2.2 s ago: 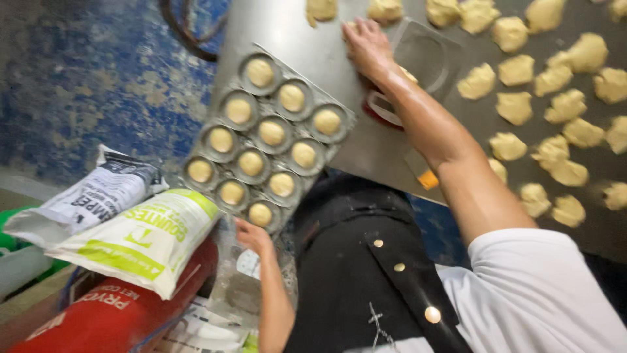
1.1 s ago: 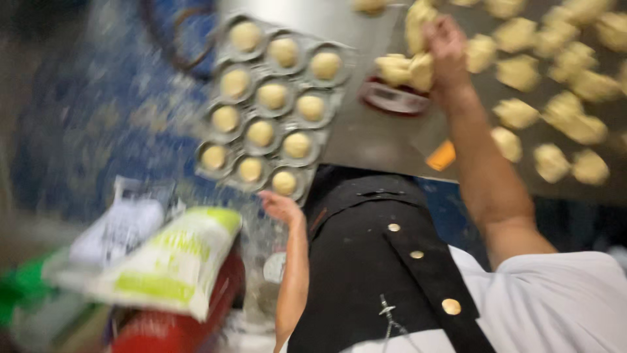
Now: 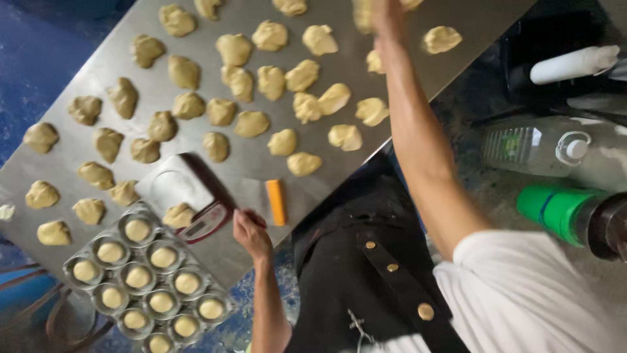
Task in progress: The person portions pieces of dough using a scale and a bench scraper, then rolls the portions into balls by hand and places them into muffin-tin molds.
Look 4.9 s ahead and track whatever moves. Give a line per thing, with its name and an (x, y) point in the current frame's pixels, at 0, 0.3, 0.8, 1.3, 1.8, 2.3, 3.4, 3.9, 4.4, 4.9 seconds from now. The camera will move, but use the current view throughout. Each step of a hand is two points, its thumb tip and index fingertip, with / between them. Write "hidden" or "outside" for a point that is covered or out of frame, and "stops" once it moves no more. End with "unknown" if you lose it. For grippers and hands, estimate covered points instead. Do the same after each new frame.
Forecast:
dough piece: (442, 39) (381, 46) (433, 27) outside outside outside outside hidden hidden hidden
dough piece: (375, 61) (375, 61) (327, 77) (351, 100) (387, 65) (367, 81) (389, 71) (387, 68) hidden hidden
left hand: (236, 216)/(252, 219) (272, 181)/(279, 182) (355, 89)/(340, 70) (355, 96)/(345, 88) (447, 45)/(425, 28) (382, 84)/(364, 73) (396, 71)/(382, 67) (396, 67)/(384, 65) (395, 66)/(386, 63) (414, 63)/(409, 50)

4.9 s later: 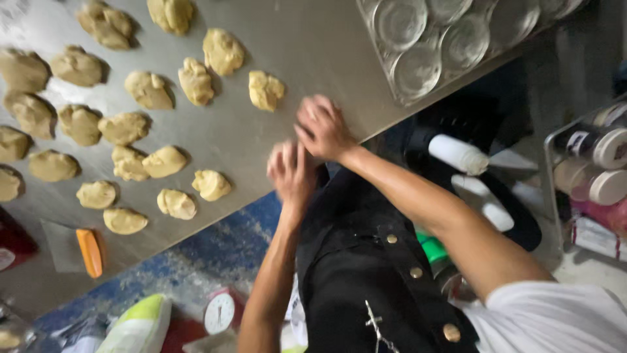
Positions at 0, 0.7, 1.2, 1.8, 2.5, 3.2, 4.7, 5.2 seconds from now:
dough piece: hidden hidden hidden (311, 117) (286, 127) (275, 95) (332, 76) outside
dough piece: hidden hidden hidden hidden hidden hidden (275, 134) outside
left hand: (295, 153)/(289, 141) (269, 132)/(262, 125) (287, 156)/(281, 143) (270, 162)/(264, 156) (283, 163)/(279, 151) (275, 131)/(266, 119) (285, 134)/(277, 118) (367, 17)/outside
right hand: (302, 119)/(306, 108) (284, 96)/(291, 85) (289, 122)/(292, 109) (311, 116)/(317, 99) (296, 126)/(297, 111) (280, 91)/(286, 78) (330, 84)/(335, 64) outside

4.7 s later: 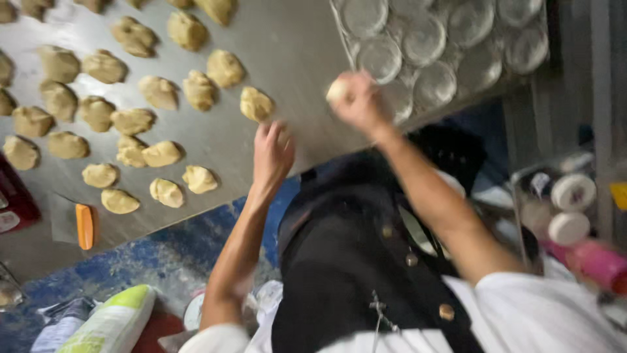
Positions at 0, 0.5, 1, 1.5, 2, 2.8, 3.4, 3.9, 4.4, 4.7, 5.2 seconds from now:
metal muffin tin: (441, 39) (441, 39) (441, 39) (441, 39) (441, 39) (441, 39) (455, 43) (465, 46) (456, 40) (442, 38) (456, 32)
dough piece: (338, 92) (403, 16) (467, 3) stops
dough piece: (283, 135) (366, 26) (437, 19) stops
left hand: (290, 140)/(284, 125) (371, 51)/(367, 18) (374, 112)/(371, 93) (359, 111)/(362, 95) (375, 120)/(378, 102) (402, 129)/(411, 106) (402, 129)/(407, 104) (404, 134)/(409, 111) (406, 133)/(408, 109) (402, 133)/(402, 111) (404, 124)/(407, 100)
right hand: (334, 103)/(340, 87) (391, 36)/(402, 7) (501, 133)/(516, 120) (607, 195)/(603, 197) (613, 216)/(609, 211) (495, 113)/(503, 98) (468, 75)/(481, 59) (466, 88)/(483, 79) (459, 76)/(480, 60) (460, 80)/(470, 70) (470, 88)/(475, 90)

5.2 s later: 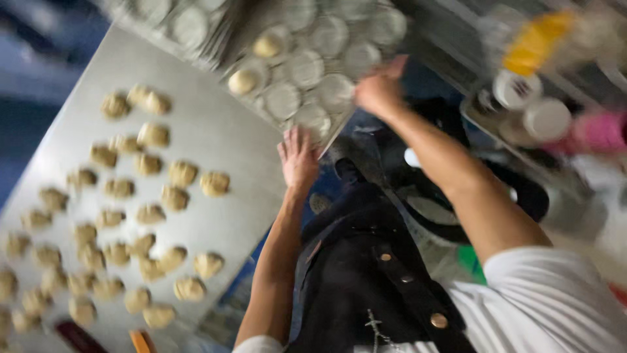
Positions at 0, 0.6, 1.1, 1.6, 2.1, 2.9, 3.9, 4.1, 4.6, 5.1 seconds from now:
metal muffin tin: (315, 54) (304, 61) stops
dough piece: (242, 81) (222, 112) (221, 79) stops
dough piece: (215, 183) (215, 183) (167, 218) (147, 257) (140, 243) (172, 226) hidden hidden (167, 227) hidden
dough piece: (182, 173) (182, 173) (182, 173) (175, 200) (163, 182) (210, 160) (170, 167) (179, 184) (195, 171) (173, 165)
left hand: (314, 149)/(303, 129) (268, 199)/(249, 189) (193, 208)/(169, 206) (176, 239)/(152, 244) (164, 228)/(144, 227) (198, 219)/(189, 213) (173, 196)/(162, 197) (193, 218)/(186, 212) (181, 216)/(168, 215) (175, 200)/(162, 198)
right hand: (352, 90)/(362, 86) (238, 113)/(215, 108) (169, 175)/(153, 165) (181, 198)/(179, 186) (174, 183)/(167, 167) (215, 165)/(213, 149) (172, 164)/(172, 156) (191, 188)/(192, 186) (197, 170)/(198, 158) (179, 163)/(177, 159)

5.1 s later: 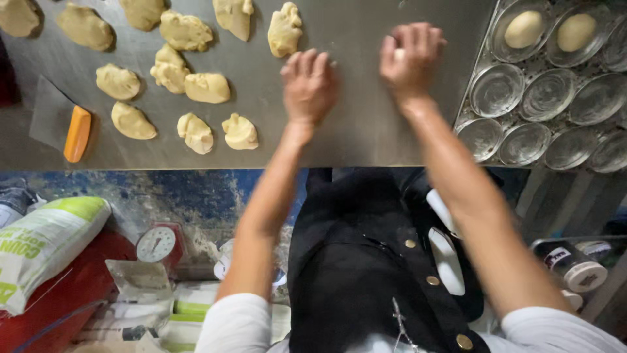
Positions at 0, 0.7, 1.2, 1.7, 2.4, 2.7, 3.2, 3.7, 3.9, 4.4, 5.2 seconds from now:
dough piece: hidden hidden hidden hidden hidden (332, 82) (337, 103) (440, 99) (479, 98) stops
dough piece: (400, 55) (405, 87) (413, 64) (376, 68) (407, 62) (428, 75) (442, 92) (591, 109) (587, 112) (523, 111) (523, 111)
dough piece: (284, 29) (284, 29) (284, 29) (284, 29) (284, 29) (284, 29) (284, 29) (284, 29) (284, 29) (274, 34) (389, 79)
left hand: (332, 76)/(329, 62) (338, 93)/(332, 80) (339, 62)/(331, 50) (351, 64)/(348, 51) (329, 72)/(327, 59) (309, 116)/(282, 97) (348, 109)/(356, 91) (519, 121)/(552, 92) (402, 71)/(410, 43) (235, 20)/(231, 6) (326, 86)/(317, 70)
right hand: (386, 48)/(392, 43) (393, 87)/(408, 75) (400, 59)/(408, 48) (366, 61)/(377, 53) (393, 64)/(401, 53) (407, 80)/(417, 63) (403, 97)/(416, 72) (540, 110)/(573, 93) (527, 104)/(580, 83) (267, 40)/(267, 17) (383, 67)/(399, 52)

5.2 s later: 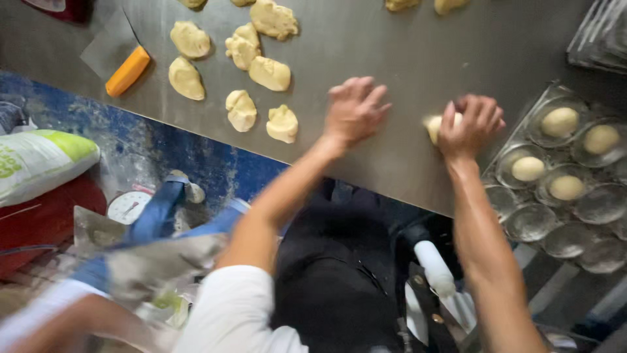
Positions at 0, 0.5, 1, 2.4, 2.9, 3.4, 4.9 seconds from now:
dough piece: (440, 127) (422, 122) hidden hidden (416, 140) (429, 126) hidden
dough piece: hidden hidden hidden (358, 136) (342, 125) hidden hidden
left hand: (382, 110)/(380, 92) (387, 133)/(386, 115) (378, 140)/(384, 120) (358, 148)/(371, 130) (343, 123)/(342, 112) (347, 109)/(344, 93) (388, 125)/(397, 111)
right hand: (440, 114)/(459, 106) (421, 116)/(427, 119) (389, 121)/(398, 113) (404, 141)/(407, 138) (405, 137)/(430, 128) (419, 121)/(436, 118) (411, 111)/(422, 105)

